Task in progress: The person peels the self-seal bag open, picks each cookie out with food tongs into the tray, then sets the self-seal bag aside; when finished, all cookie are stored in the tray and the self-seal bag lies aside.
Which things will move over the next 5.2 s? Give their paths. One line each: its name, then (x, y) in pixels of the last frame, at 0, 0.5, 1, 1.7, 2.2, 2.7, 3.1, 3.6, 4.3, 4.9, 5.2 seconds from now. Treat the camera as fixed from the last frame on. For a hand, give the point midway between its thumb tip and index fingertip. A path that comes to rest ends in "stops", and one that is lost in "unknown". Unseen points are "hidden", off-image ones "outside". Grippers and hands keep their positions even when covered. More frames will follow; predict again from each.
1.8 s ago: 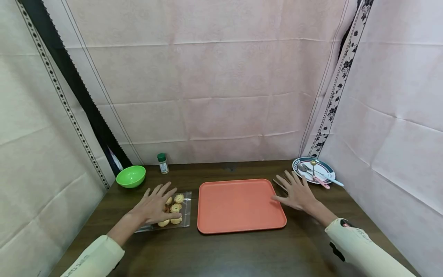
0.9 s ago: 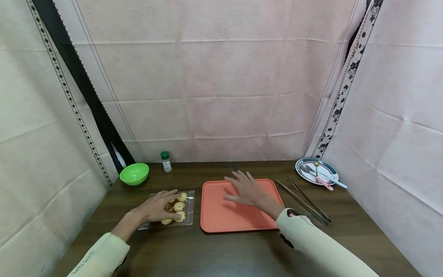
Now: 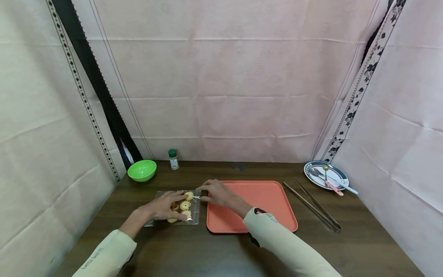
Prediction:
right hand: (197, 195) (193, 193) (194, 193) (195, 192) (199, 191) (194, 199) (199, 197) (202, 197) (194, 210) (202, 208) (203, 208)

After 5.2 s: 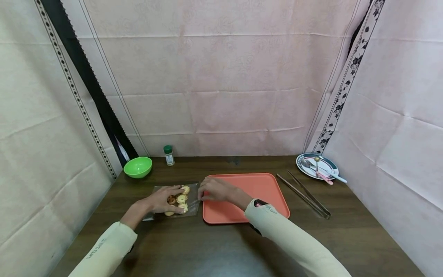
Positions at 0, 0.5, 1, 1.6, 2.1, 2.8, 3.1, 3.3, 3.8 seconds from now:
left hand: (182, 200) (182, 200) (182, 200) (188, 198) (187, 199) (186, 196) (185, 194) (184, 193) (181, 190)
right hand: (199, 201) (200, 202) (214, 193) (251, 180) (284, 181) (302, 189) (302, 194) (302, 195) (306, 192)

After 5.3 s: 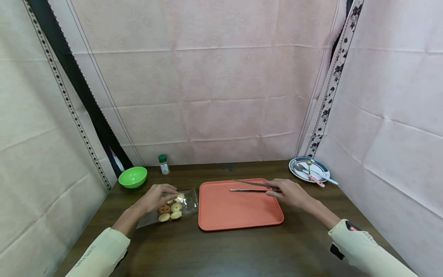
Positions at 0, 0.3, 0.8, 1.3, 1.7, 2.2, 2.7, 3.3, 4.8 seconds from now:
metal food tongs: (262, 189) (248, 191) (229, 195) (215, 197) (207, 198) (201, 202) (202, 203) (203, 202) (206, 202)
right hand: (262, 188) (250, 191) (232, 195) (217, 197) (210, 198) (205, 205) (204, 204) (205, 205) (210, 202)

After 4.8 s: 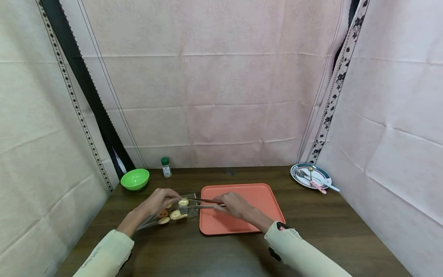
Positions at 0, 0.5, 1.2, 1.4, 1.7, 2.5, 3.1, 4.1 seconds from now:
metal food tongs: (209, 204) (228, 199) (258, 196) (263, 197) (267, 197) (271, 197) (275, 197) (251, 198)
small round cookie: (183, 202) (200, 196) (230, 191) (235, 191) (239, 191) (244, 192) stops
right hand: (212, 206) (229, 200) (259, 197) (264, 198) (268, 197) (273, 198) (276, 197) (251, 199)

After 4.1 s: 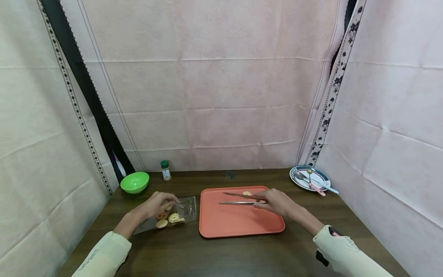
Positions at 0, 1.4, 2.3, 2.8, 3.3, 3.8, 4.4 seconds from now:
metal food tongs: (251, 200) (206, 208) (207, 206) (207, 208) (208, 214) stops
right hand: (250, 201) (210, 209) (210, 208) (213, 209) (212, 215) stops

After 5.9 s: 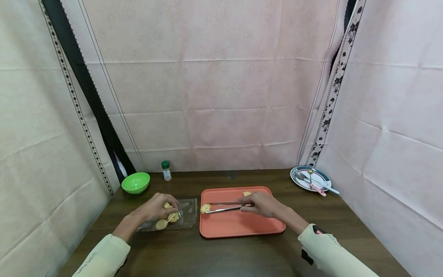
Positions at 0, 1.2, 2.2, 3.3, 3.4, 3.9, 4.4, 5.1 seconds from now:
metal food tongs: (234, 206) (263, 197) (257, 196) (215, 208) (211, 209) (203, 212) (200, 212) (212, 210)
small round cookie: (206, 209) (237, 195) stops
small round cookie: (173, 218) (173, 217) (173, 218) (173, 217) (173, 217) (174, 218) (173, 217) (184, 214)
right hand: (237, 207) (264, 197) (258, 196) (219, 209) (216, 210) (206, 214) (201, 214) (212, 211)

